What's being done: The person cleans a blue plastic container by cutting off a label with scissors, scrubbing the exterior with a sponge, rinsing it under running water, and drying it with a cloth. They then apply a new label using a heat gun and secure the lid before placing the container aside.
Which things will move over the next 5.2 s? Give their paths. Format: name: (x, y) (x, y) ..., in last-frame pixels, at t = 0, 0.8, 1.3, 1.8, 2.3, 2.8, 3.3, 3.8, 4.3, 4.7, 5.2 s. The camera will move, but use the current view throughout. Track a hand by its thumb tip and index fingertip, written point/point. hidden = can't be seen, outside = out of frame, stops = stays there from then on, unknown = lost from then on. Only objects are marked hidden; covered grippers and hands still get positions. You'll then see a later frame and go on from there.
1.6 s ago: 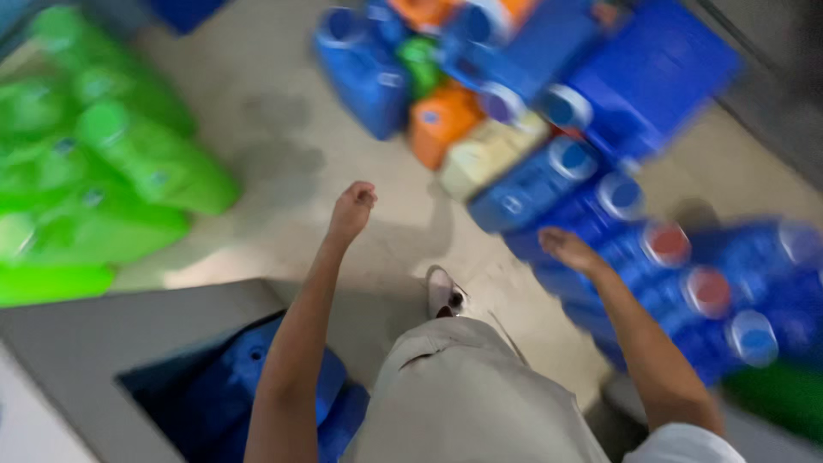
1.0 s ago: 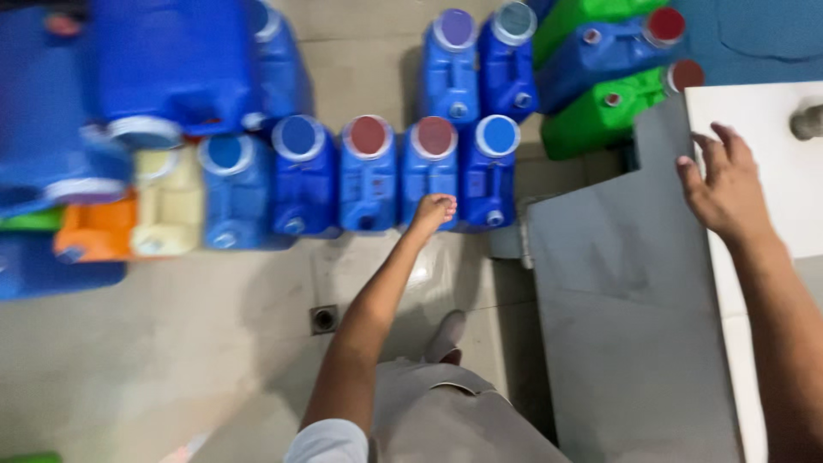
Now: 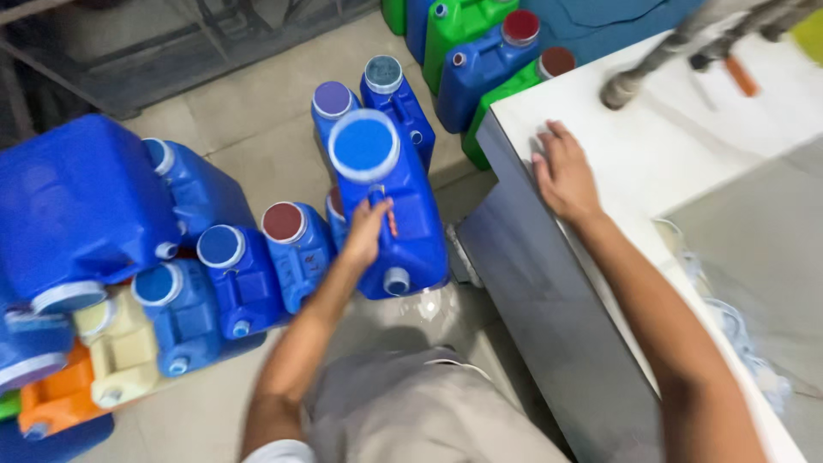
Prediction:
blue plastic jerrycan: (390, 212) outside outside (784, 417) (767, 433) (777, 438) (770, 433) (777, 436) (770, 434) (768, 433) (775, 369)
large blue screw cap: (364, 144) (684, 290) outside outside outside outside outside outside outside outside outside
large white plastic cap seal: (364, 176) (654, 315) outside outside outside outside outside outside outside outside outside
small white plastic spout seal: (396, 279) (596, 279) (764, 279) (714, 324) (689, 340) (693, 346) (688, 345) (693, 343) (687, 344) (685, 345) (771, 368)
right hand: (536, 156)/(541, 134) outside outside outside outside outside outside outside outside outside outside

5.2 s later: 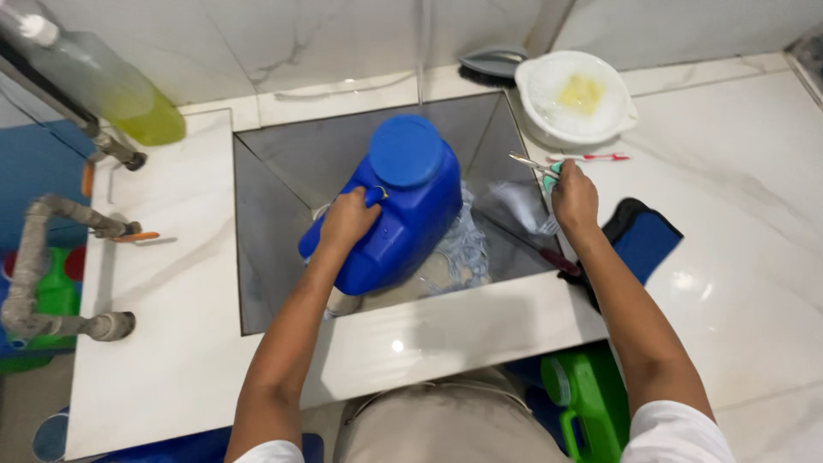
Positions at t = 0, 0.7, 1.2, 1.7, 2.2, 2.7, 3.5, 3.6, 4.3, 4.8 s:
blue plastic jerrycan: (390, 219) (372, 195) (368, 196) (382, 193) (382, 197) (377, 198) (363, 201) (362, 203) (360, 208) (359, 221)
scissors with mint-green handles: (543, 171) (448, 124) (459, 176) (458, 169) (478, 171) (534, 187) (448, 202) (447, 202) (453, 214) (535, 196)
large blue screw cap: (406, 148) (297, 141) (304, 129) (335, 121) (327, 133) (319, 134) (301, 136) (299, 138) (294, 145) (278, 186)
small white plastic spout seal: (388, 221) (425, 153) (420, 177) (449, 195) (458, 202) (535, 217) hidden hidden hidden hidden
left hand: (379, 203)/(366, 197) (359, 121)/(361, 128) (361, 126)/(365, 136) (396, 133)/(399, 144) (389, 140)/(392, 148) (376, 146)/(379, 154) (356, 144)/(361, 151) (355, 146)/(359, 154) (351, 150)/(355, 159) (340, 166)/(350, 169)
right hand: (556, 182)/(562, 171) (458, 130)/(459, 163) (465, 176)/(461, 214) (461, 187)/(462, 166) (470, 179)/(473, 171) (534, 198)/(545, 185) (432, 207)/(438, 218) (431, 208)/(438, 219) (432, 215)/(442, 222) (513, 188)/(524, 194)

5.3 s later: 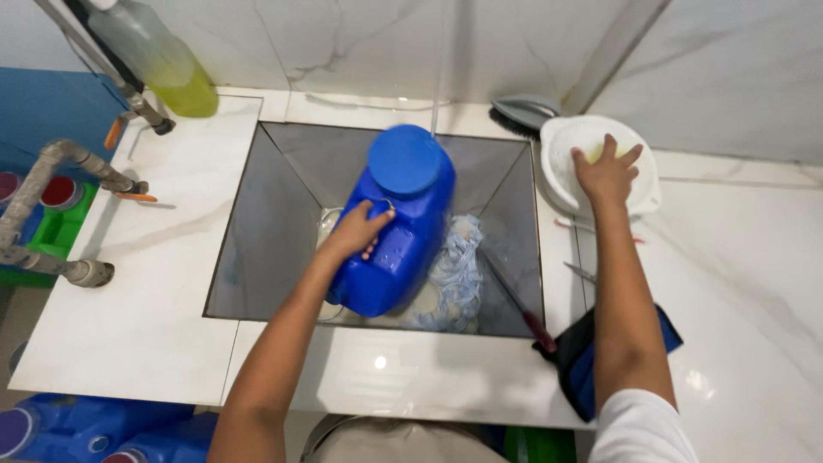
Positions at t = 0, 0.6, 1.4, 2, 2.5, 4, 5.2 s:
blue plastic jerrycan: (390, 229) (411, 231) (441, 240) (407, 234) (373, 227) (379, 241) (371, 235)
yellow sponge: (602, 154) (446, 160) (470, 200) (487, 159) (353, 253) hidden (454, 223)
large blue screw cap: (405, 159) (463, 183) (523, 207) (462, 188) (352, 158) (404, 262) (318, 279)
left hand: (390, 217)/(382, 217) (435, 220)/(419, 205) (465, 236)/(454, 231) (420, 227)/(401, 220) (349, 205)/(334, 215) (359, 208)/(354, 213) (355, 194)/(343, 171)
right hand: (578, 156)/(605, 146) (458, 184)/(453, 178) (487, 210)/(495, 195) (503, 161)/(500, 155) (376, 280)/(369, 251) (436, 231)/(430, 241) (439, 218)/(443, 222)

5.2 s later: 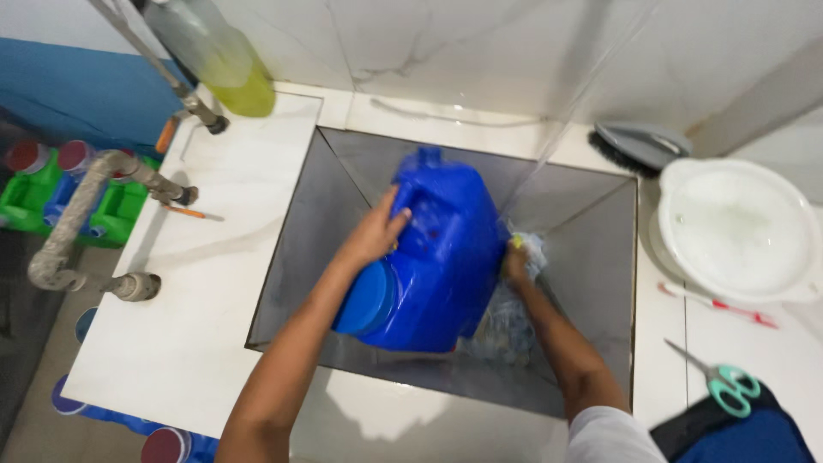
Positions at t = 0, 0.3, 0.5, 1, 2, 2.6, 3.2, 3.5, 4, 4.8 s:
blue plastic jerrycan: (424, 255) (420, 253) (419, 253) (452, 256) (479, 241) (447, 240) (483, 240) (490, 241) (511, 255) (495, 256)
yellow sponge: (517, 243) (462, 198) (501, 246) (413, 207) (746, 223) stops
large blue screw cap: (364, 297) (359, 294) (365, 297) (392, 274) (484, 265) (484, 162) (564, 181) (575, 174) (592, 260) (586, 254)
left hand: (412, 208)/(401, 178) (397, 208)/(388, 185) (393, 206)/(383, 182) (465, 216)/(462, 186) (504, 170)/(494, 142) (442, 219)/(426, 204) (510, 187)/(503, 182) (516, 226)/(513, 214) (518, 233)/(514, 228) (496, 234)/(495, 225)
right hand: (498, 231)/(501, 234) (454, 212)/(473, 191) (485, 223)/(486, 229) (442, 229)/(437, 218) (518, 134)/(508, 144) (540, 129)/(531, 144) (551, 102)/(535, 107) (532, 166)/(585, 139) (548, 226)/(557, 226) (570, 278)/(558, 205)

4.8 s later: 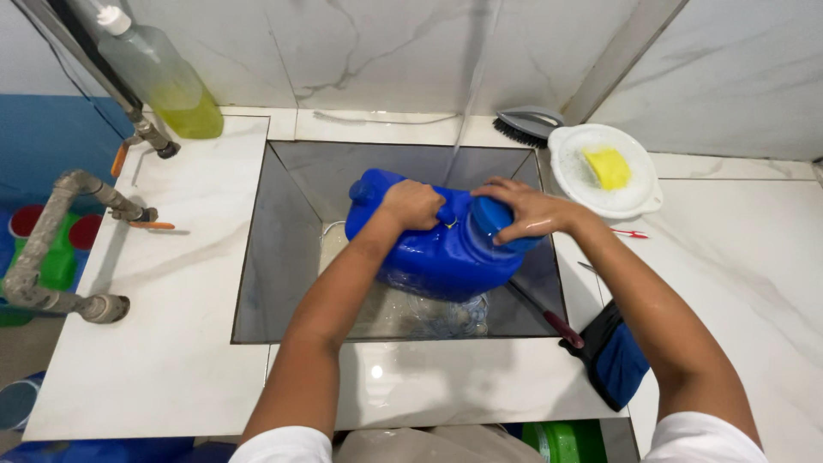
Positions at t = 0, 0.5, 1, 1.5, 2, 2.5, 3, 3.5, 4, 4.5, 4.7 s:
blue plastic jerrycan: (437, 242) (422, 246) (362, 278) (350, 289) (351, 292) (351, 293) (359, 293) stops
large blue screw cap: (507, 219) (434, 139) (427, 143) (420, 160) (422, 159) (434, 166) (451, 174) (450, 177) (498, 129) (540, 210) (531, 229)
translucent round inner lid: hidden (491, 238) (390, 282) (368, 310) (367, 313) (371, 322) (380, 317) (386, 259) (470, 174) (532, 207) (535, 234)
left hand: (435, 220)/(433, 213) (440, 239)/(419, 225) (373, 254)/(369, 243) (360, 275)/(359, 267) (368, 270)/(363, 260) (401, 291)/(412, 279) (420, 293)/(431, 288) (399, 220)/(399, 217) (465, 152)/(465, 149) (513, 194)/(520, 167) (519, 244)/(521, 203)
right hand: (498, 238)/(479, 185) (454, 137)/(455, 123) (447, 127)/(442, 122) (452, 130)/(447, 127) (456, 123)/(448, 127) (471, 136)/(462, 136) (501, 156)/(495, 156) (498, 164)/(495, 162) (519, 148)/(526, 122) (537, 195)/(547, 181) (557, 222)/(547, 213)

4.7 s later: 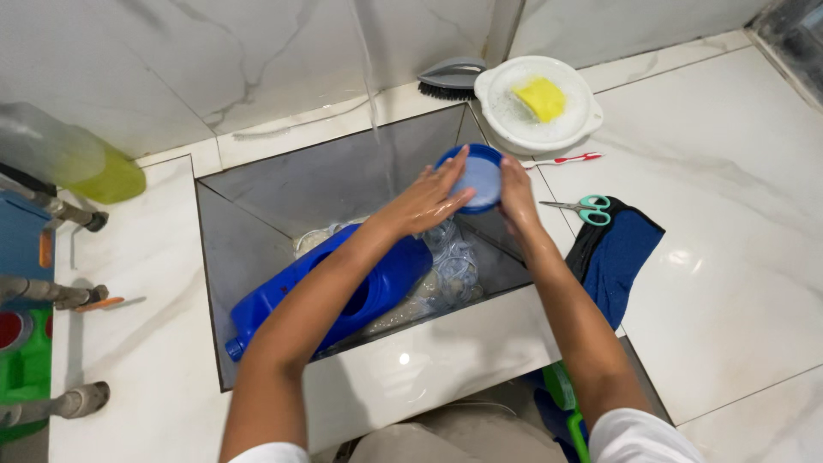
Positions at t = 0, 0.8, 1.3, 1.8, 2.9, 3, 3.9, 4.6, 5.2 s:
blue plastic jerrycan: (332, 293) (369, 233) (362, 230) (373, 223) (235, 166) (216, 137) (219, 160) (293, 181) (385, 129)
large blue screw cap: (472, 177) (546, 191) stops
translucent round inner lid: (475, 181) (547, 191) stops
left hand: (471, 196)/(463, 154) (352, 210)/(334, 202) (352, 206)/(338, 194) (370, 165)/(359, 176) (68, 327)/(113, 303) (55, 303)/(105, 278) (65, 318)/(109, 295) (147, 276)/(177, 268) (197, 32)/outside
right hand: (508, 162)/(497, 156) (353, 100)/(345, 109) (365, 110)/(359, 117) (376, 186)/(361, 139) (326, 24)/(334, 2) outside (332, 17)/(351, 12) (359, 71)/(370, 62) (368, 184)/(356, 178)

